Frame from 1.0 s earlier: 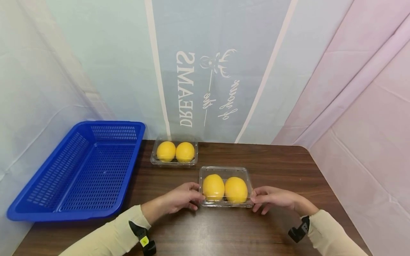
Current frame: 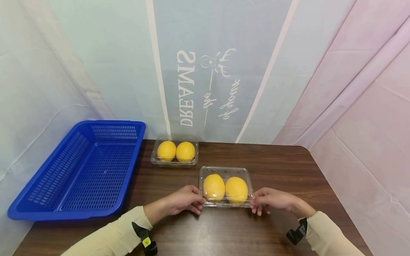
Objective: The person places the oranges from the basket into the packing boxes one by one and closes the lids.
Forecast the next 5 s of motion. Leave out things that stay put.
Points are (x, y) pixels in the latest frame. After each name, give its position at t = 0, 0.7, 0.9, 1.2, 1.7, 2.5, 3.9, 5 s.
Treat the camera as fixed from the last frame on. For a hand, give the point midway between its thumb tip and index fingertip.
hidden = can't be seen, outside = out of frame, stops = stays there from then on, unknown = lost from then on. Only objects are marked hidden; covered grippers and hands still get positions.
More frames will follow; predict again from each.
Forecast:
orange: (214, 188) (214, 188) (214, 188) (214, 188) (214, 188) (214, 187) (215, 182) (217, 165)
clear plastic clamshell box: (226, 187) (225, 188) (226, 188) (226, 188) (225, 188) (226, 187) (226, 181) (228, 163)
left hand: (206, 201) (205, 200) (205, 200) (205, 200) (205, 200) (205, 199) (207, 192) (211, 172)
right hand: (257, 209) (257, 210) (257, 210) (257, 210) (257, 210) (257, 210) (256, 201) (254, 179)

